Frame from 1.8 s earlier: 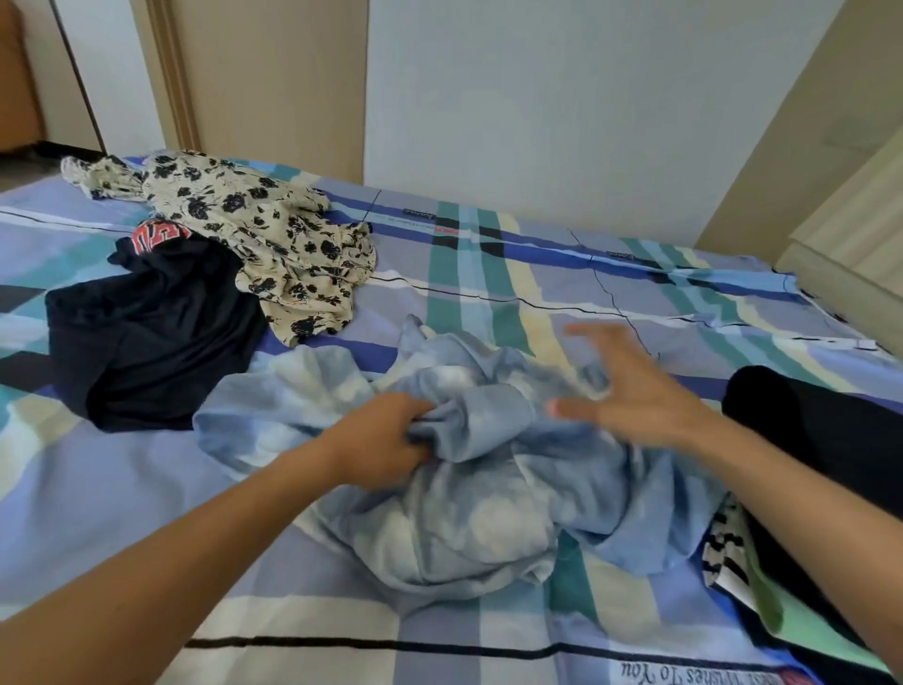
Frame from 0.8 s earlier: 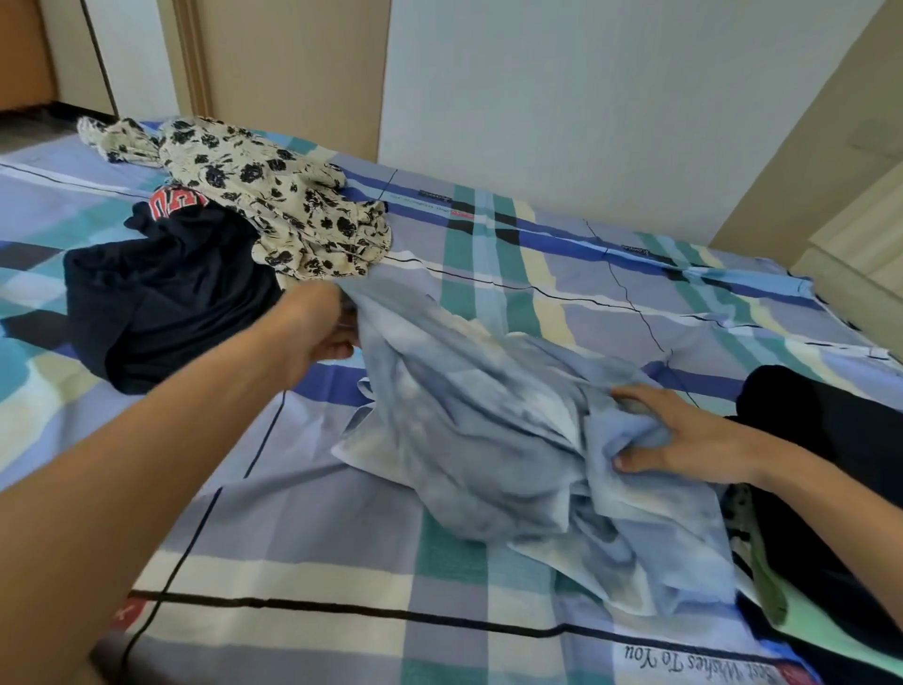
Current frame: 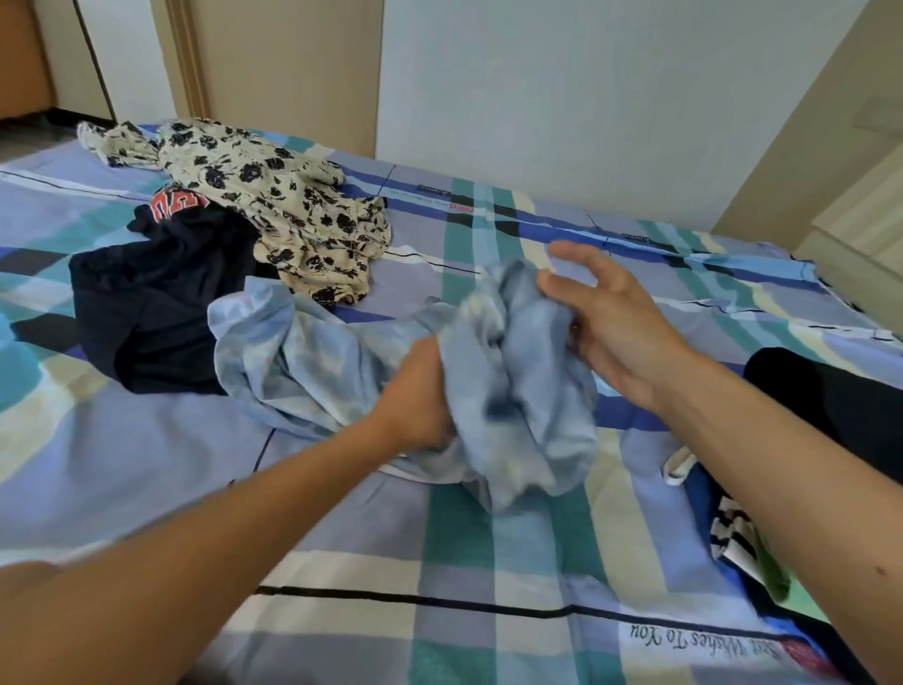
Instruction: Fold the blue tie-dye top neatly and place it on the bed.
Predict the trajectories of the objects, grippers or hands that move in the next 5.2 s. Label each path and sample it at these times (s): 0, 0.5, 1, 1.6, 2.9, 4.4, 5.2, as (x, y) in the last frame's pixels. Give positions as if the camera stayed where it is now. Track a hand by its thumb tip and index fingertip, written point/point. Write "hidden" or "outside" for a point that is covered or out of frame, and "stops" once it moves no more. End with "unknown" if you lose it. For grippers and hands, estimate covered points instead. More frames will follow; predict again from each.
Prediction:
blue tie-dye top: (473, 388) (403, 370) (472, 386) (449, 385) (457, 412) (452, 426) (447, 425)
right hand: (533, 275)/(536, 250) (472, 388)/(474, 365) (665, 264)/(646, 260) (586, 441)/(558, 422) (584, 339)/(566, 327) (591, 398)/(585, 353) (525, 377)/(517, 334)

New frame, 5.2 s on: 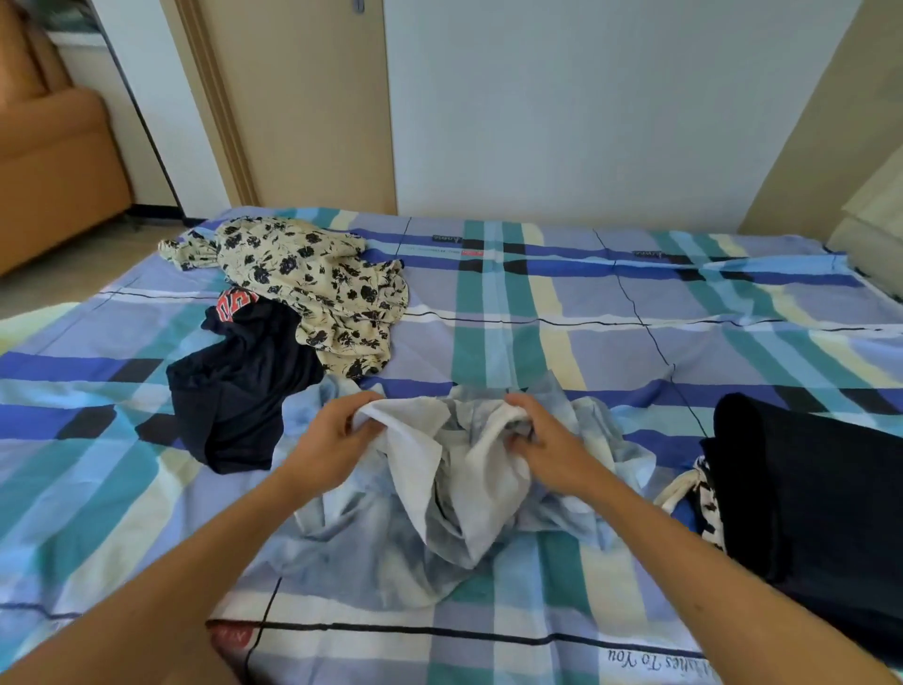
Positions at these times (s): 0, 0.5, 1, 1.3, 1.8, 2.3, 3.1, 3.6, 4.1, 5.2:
blue tie-dye top: (444, 487) (494, 215) (492, 269) (496, 242) outside (510, 103) (503, 19) (470, 94) (513, 41) (479, 289)
left hand: (392, 412)/(390, 427) outside (341, 18)/(350, 84) (366, 64)/(360, 81) unknown
right hand: (510, 437)/(502, 399) outside (658, 13)/(622, 98) (625, 36)/(628, 65) outside outside outside outside outside (536, 226)/(509, 226)

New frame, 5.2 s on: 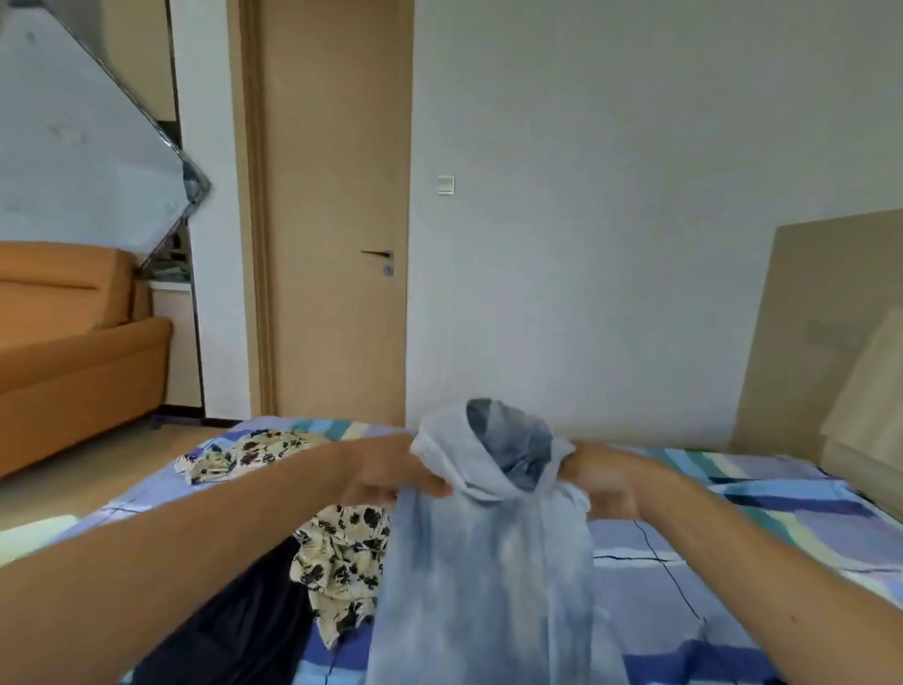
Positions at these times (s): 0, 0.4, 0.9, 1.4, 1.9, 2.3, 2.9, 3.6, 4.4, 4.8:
blue tie-dye top: (487, 558) (528, 178) (548, 231) outside (515, 624) (515, 644) outside outside outside outside
left hand: (450, 505)/(459, 481) outside (499, 170)/(505, 130) outside (487, 502)/(454, 466) outside outside outside outside outside
right hand: (535, 497)/(512, 493) outside (657, 141)/(640, 148) outside (568, 490)/(621, 452) outside outside outside outside outside

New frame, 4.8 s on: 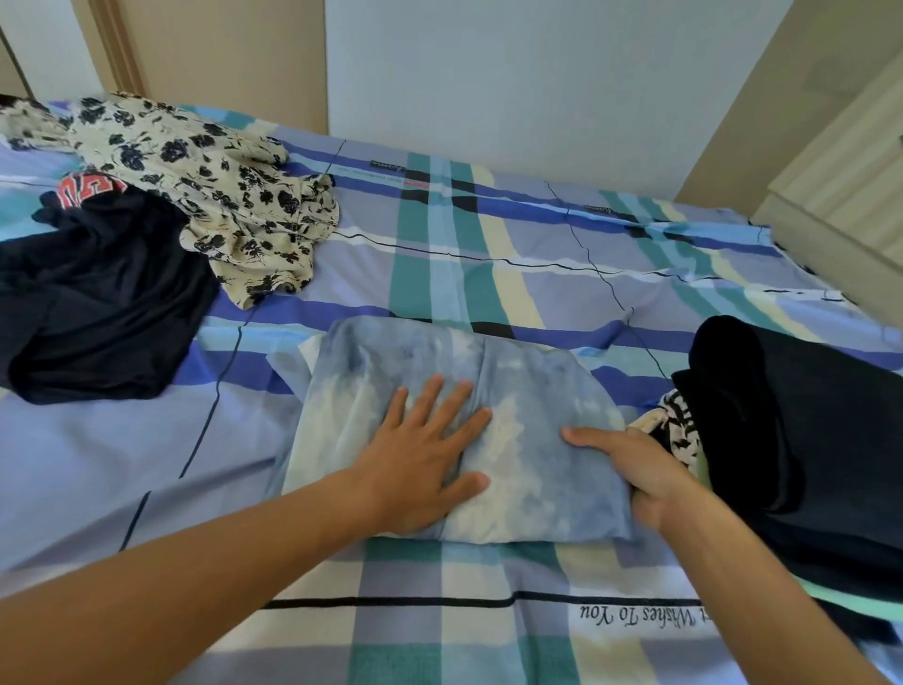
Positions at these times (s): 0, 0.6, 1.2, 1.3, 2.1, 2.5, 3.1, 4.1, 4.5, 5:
blue tie-dye top: (466, 431) (378, 406) (367, 430) (370, 429) (420, 454) (443, 444) (819, 288) (820, 423) (807, 436) (889, 431)
left hand: (483, 473)/(486, 403) (347, 263)/(367, 325) (423, 374)/(440, 333) (426, 377)/(445, 337) (366, 375)/(354, 382) (406, 372)/(385, 378) (795, 213)/(835, 232) outside (893, 481)/(856, 356) outside
right hand: (558, 442)/(559, 444) (337, 400)/(342, 373) (343, 412)/(361, 421) (358, 419)/(372, 408) (472, 457)/(481, 421) (511, 465)/(534, 429) outside (898, 412)/outside (895, 438)/outside outside

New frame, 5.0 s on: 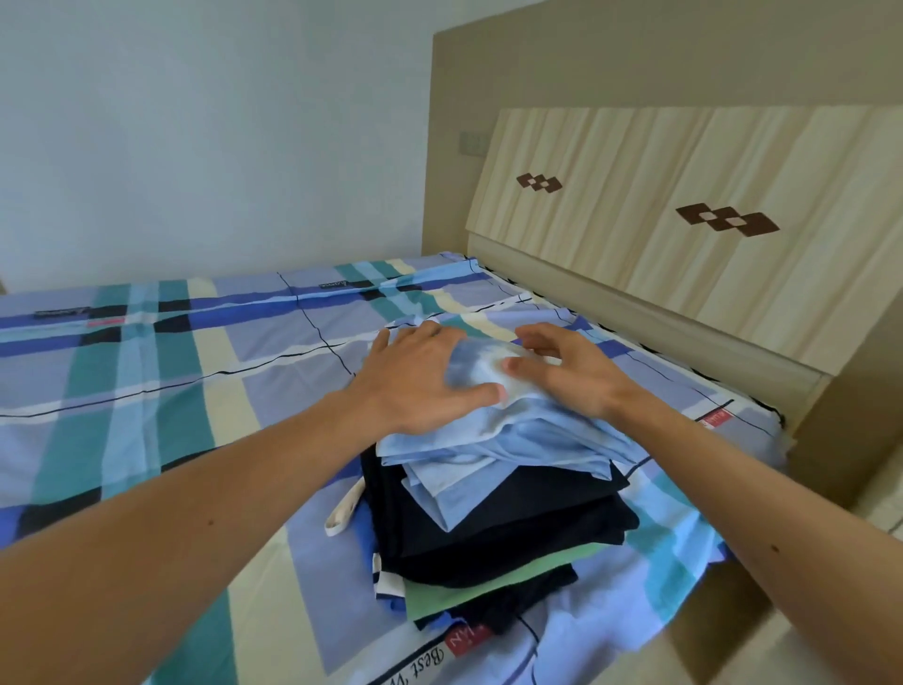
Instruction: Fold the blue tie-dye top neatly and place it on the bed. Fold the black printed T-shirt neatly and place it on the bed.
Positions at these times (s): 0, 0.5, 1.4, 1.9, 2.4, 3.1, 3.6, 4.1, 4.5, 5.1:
blue tie-dye top: (501, 417) (443, 409) stops
left hand: (506, 391)/(467, 334) (395, 338)/(383, 302) outside outside outside outside outside outside outside outside
right hand: (502, 363)/(513, 334) (439, 345)/(445, 310) outside outside outside outside outside (32, 658)/(31, 670) (216, 523)/(211, 529) outside

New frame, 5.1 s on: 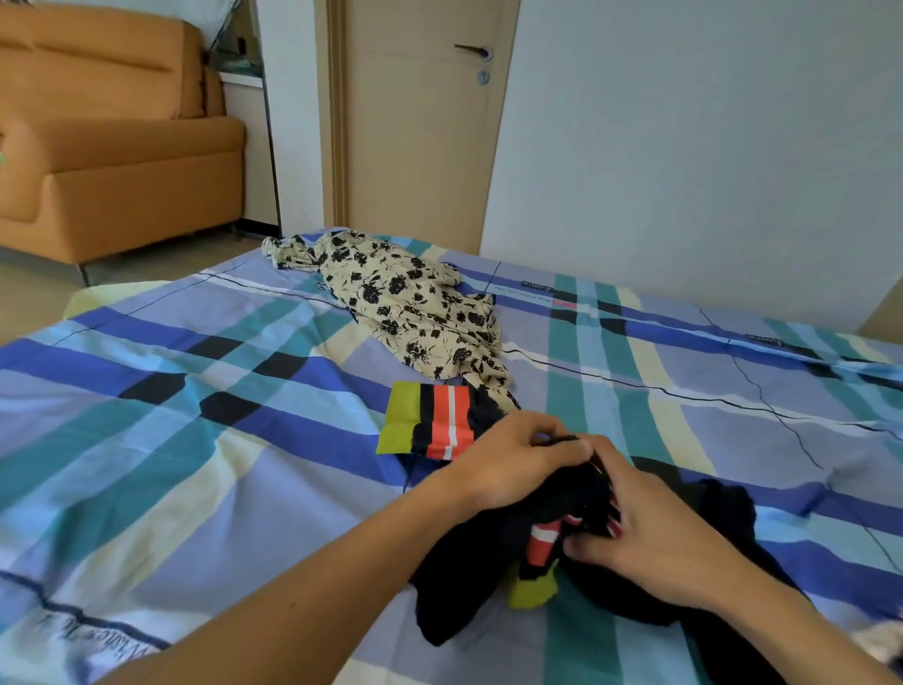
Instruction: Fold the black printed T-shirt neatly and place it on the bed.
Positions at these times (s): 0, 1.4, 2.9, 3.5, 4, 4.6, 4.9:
black printed T-shirt: (571, 530) (607, 527) (569, 576) (655, 449) (619, 555) (676, 548) (645, 515)
left hand: (594, 441)/(583, 461) (529, 365)/(508, 407) (581, 470)/(554, 410) (636, 457)/(615, 421) (618, 494)/(619, 506) (602, 577)/(608, 490) (534, 418)/(532, 413)
right hand: (561, 544)/(546, 459) (834, 473)/(824, 445) (597, 526)/(610, 507) (772, 305)/(756, 279) (786, 484)/(788, 483) outside/(900, 441) outside/(893, 458)

